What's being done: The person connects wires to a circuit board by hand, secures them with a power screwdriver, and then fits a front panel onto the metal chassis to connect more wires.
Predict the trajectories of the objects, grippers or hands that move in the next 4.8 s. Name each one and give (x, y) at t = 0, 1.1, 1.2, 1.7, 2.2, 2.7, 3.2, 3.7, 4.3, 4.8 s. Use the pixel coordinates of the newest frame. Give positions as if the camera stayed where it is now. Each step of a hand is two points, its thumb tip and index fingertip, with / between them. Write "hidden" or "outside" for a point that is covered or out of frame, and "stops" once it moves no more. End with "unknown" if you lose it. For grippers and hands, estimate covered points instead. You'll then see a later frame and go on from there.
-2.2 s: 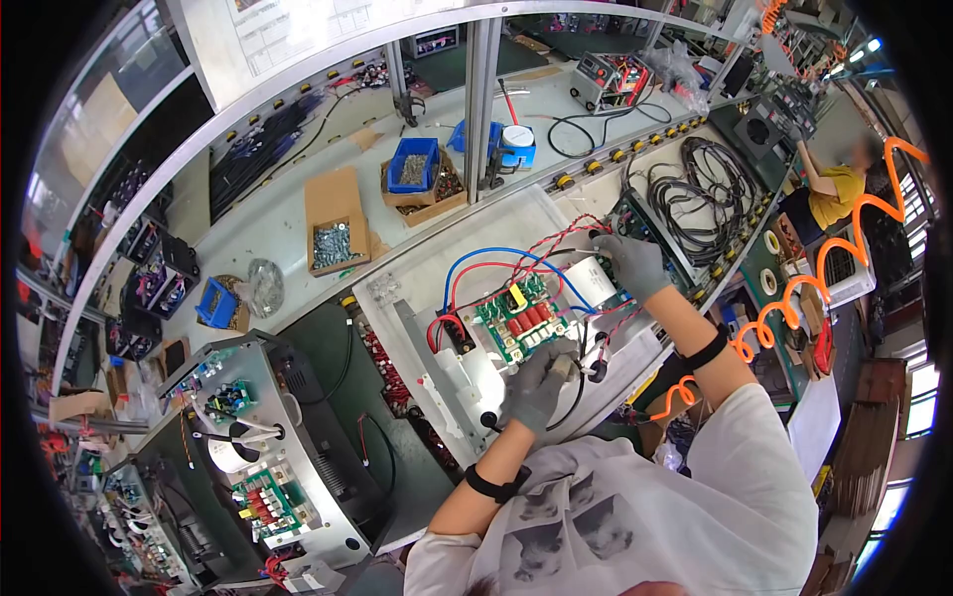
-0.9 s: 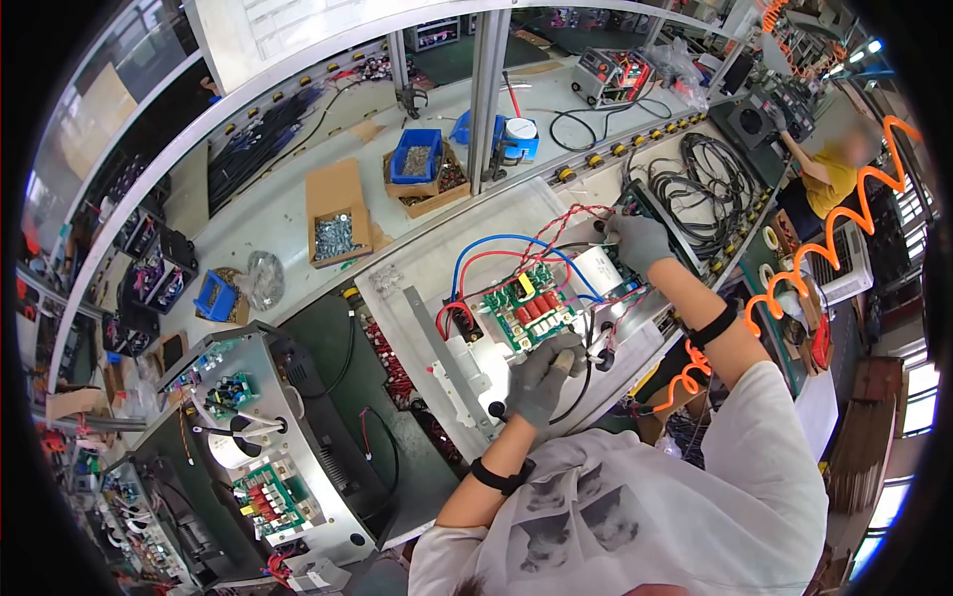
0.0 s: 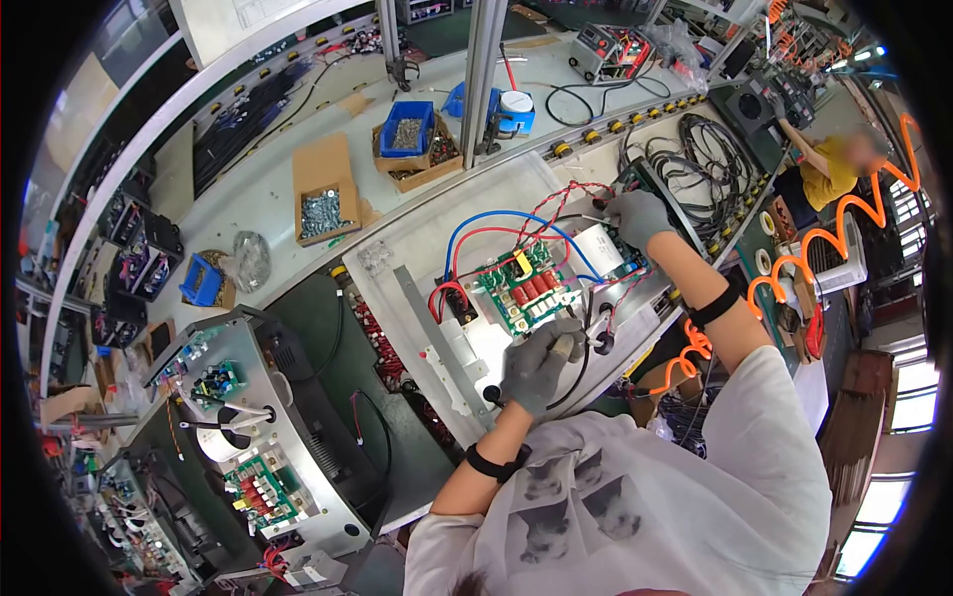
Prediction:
metal chassis with circuit boards and wires: (533, 294) (536, 285) (536, 284) (538, 283) (533, 284) (532, 285) (568, 290) (634, 279) (695, 197) (741, 172)
white pallet tray: (423, 249) (423, 249) (423, 249) (423, 249) (423, 249) (423, 249) (423, 249) (472, 214) (611, 152) (687, 154)
left hand: (565, 341)/(574, 329) (568, 344)/(577, 331) (570, 344)/(578, 332) (567, 345)/(576, 336) (567, 346)/(578, 335) (565, 347)/(575, 336) (552, 445)/(554, 432) (467, 330)/(470, 305) (602, 218)/(598, 205) (518, 368)/(513, 360)
right hand: (619, 219)/(611, 217) (615, 215)/(606, 214) (614, 217)/(607, 216) (619, 218)/(607, 210) (628, 220)/(615, 214) (615, 219)/(616, 221) (630, 254)/(625, 227) (598, 407)/(591, 388) (579, 404)/(572, 393) (572, 412)/(567, 407)

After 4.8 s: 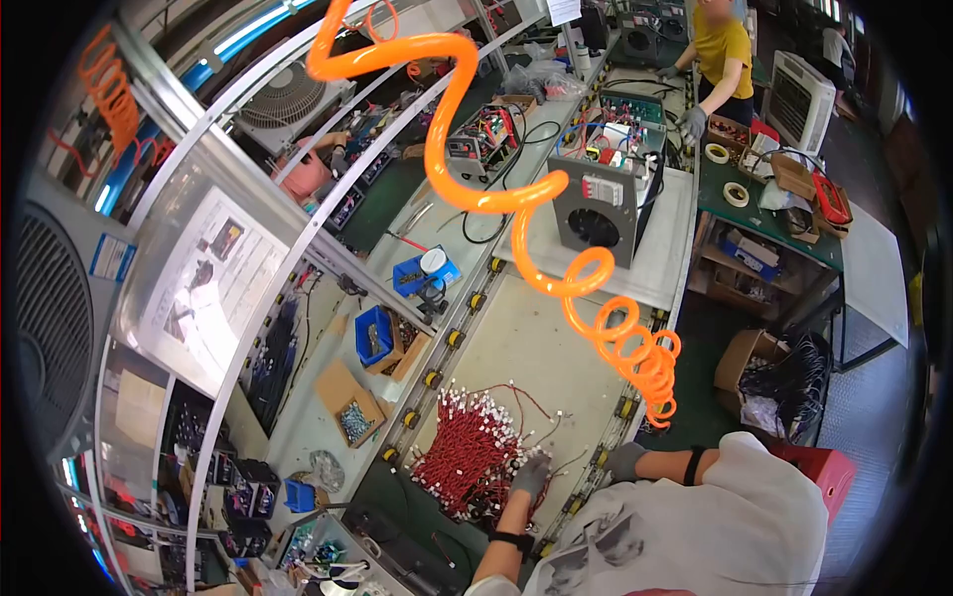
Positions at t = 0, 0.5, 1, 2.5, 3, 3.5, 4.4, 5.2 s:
metal chassis with circuit boards and front panel: (350, 569) (350, 569) (362, 594) (448, 448) (487, 382) (495, 372) (485, 442) (474, 437)
dark green pallet tray: (417, 521) (406, 561) (418, 568) (456, 482) (512, 489) stops
left hand: (544, 465)/(542, 458) (520, 569)/(514, 563) outside (553, 546)/(552, 527) (442, 402)/(452, 412) (463, 390)/(465, 395) (489, 481)/(473, 477) (513, 518)/(506, 505)
right hand: (614, 474)/(611, 470) (580, 511)/(576, 509) (525, 577)/(508, 582) (631, 409)/(630, 383) (575, 425)/(627, 368) (583, 417)/(626, 369) (612, 406)/(599, 368) (544, 423)/(542, 396)

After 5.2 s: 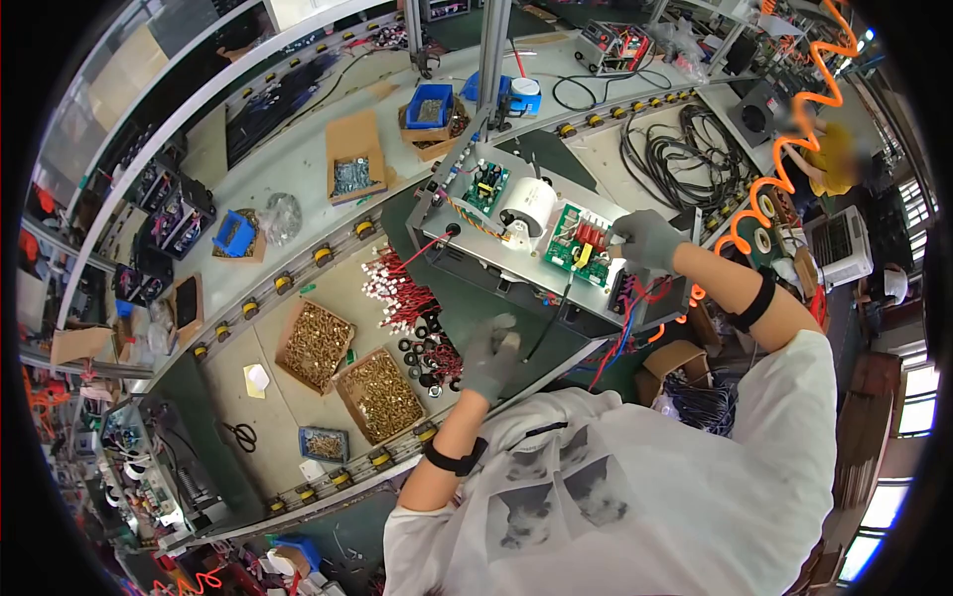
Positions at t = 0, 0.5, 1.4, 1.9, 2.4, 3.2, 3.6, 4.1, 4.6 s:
left hand: (513, 337)/(509, 320) (602, 278)/(592, 266) (603, 290)/(598, 288) (601, 290)/(598, 285) (604, 292)/(596, 286) (588, 295)/(587, 289) (556, 253)/(553, 253) (568, 269)/(562, 259) (567, 265)/(568, 258)
right hand: (612, 251)/(615, 230) (615, 278)/(603, 264) (611, 273)/(606, 265) (603, 275)/(607, 265) (606, 277)/(608, 269) (597, 231)/(594, 221) (571, 251)/(567, 246) (565, 256)/(571, 248) (568, 261)/(570, 251)

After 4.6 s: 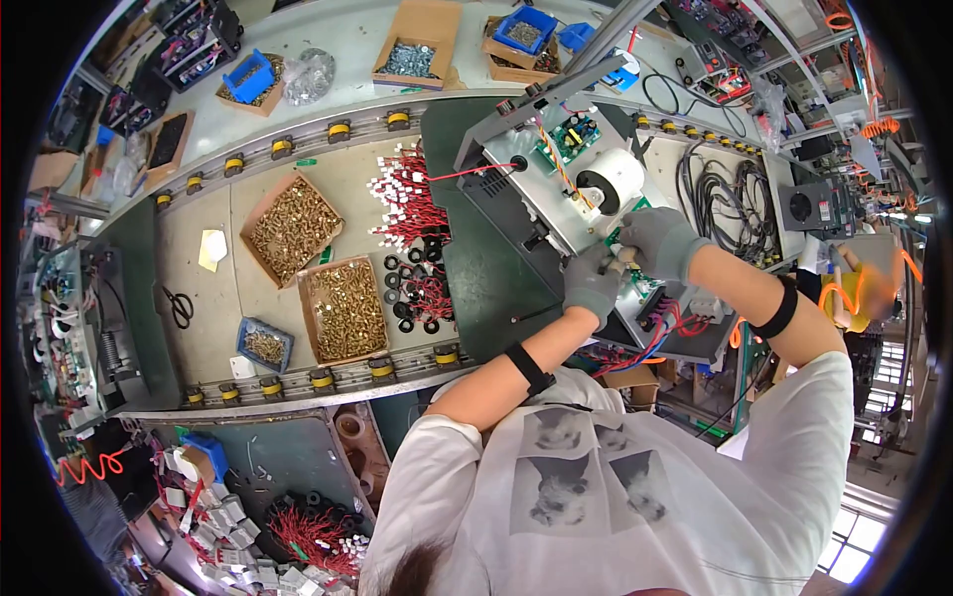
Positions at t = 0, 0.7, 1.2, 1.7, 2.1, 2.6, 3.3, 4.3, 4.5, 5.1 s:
metal chassis with circuit boards and front panel: (608, 209) (614, 217) (628, 212) (628, 212) (628, 212) (617, 210) (615, 211) (606, 214) (614, 211) (605, 207)
left hand: (621, 259)/(624, 252) (567, 269)/(562, 259) (485, 394)/(479, 382) (512, 404)/(529, 388) (497, 224)/(503, 220) (560, 143)/(553, 128) (488, 154)/(478, 149) (540, 189)/(538, 163) (548, 181)/(538, 156) (519, 163)/(507, 149)
right hand: (630, 257)/(634, 247) (648, 256)/(641, 236) (512, 371)/(499, 363) (557, 336)/(562, 309) (524, 412)/(502, 385) (705, 293)/(693, 254) (571, 110)/(573, 111) (568, 156)/(554, 153) (591, 168)/(576, 171) (586, 108)/(586, 104)

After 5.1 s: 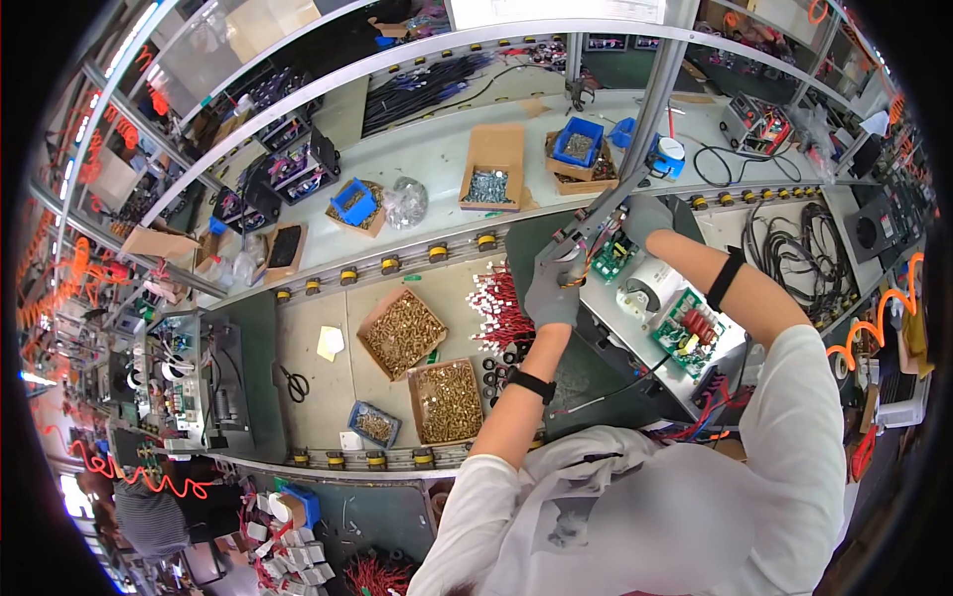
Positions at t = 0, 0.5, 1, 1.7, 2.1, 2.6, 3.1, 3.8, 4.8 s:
left hand: (577, 278)/(567, 267) (579, 270)/(571, 260) (578, 279)/(572, 264) (578, 276)/(571, 264) (603, 261)/(588, 245) (575, 229)/(578, 204) stops
right hand: (627, 218)/(629, 212) (613, 214)/(621, 206) (624, 240)/(627, 233) (603, 226)/(618, 217) (604, 228)/(621, 217) (607, 230)/(612, 219) (605, 236)/(603, 219) (602, 230)/(602, 224) (603, 224)/(606, 218)

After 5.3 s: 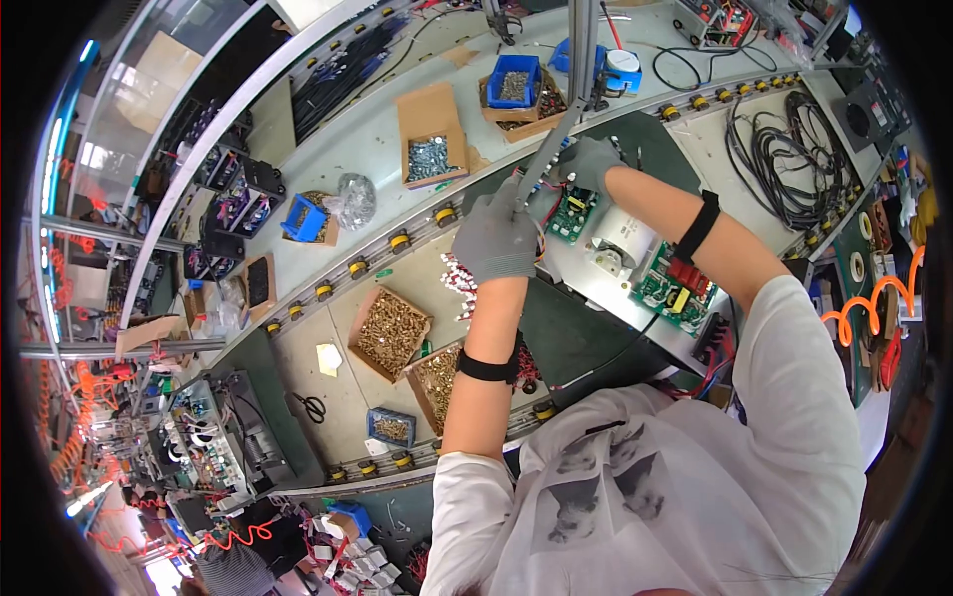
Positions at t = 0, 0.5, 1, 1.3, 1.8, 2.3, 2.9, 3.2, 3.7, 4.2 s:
left hand: (513, 209)/(511, 180) (520, 214)/(521, 184) (521, 219)/(511, 191) (534, 201)/(538, 169) (520, 203)/(524, 162) (517, 206)/(518, 179) (528, 210)/(509, 186) (549, 264)/(494, 247) (541, 250)/(525, 248) (541, 247)/(534, 232)
right hand: (556, 175)/(570, 167) (554, 178)/(568, 157) (575, 195)/(570, 180) (563, 188)/(561, 183) (560, 179)/(564, 175) (560, 181)/(561, 173) (565, 182)/(563, 169) (564, 211)/(563, 200) (556, 201)/(569, 183) (558, 187)/(569, 166)

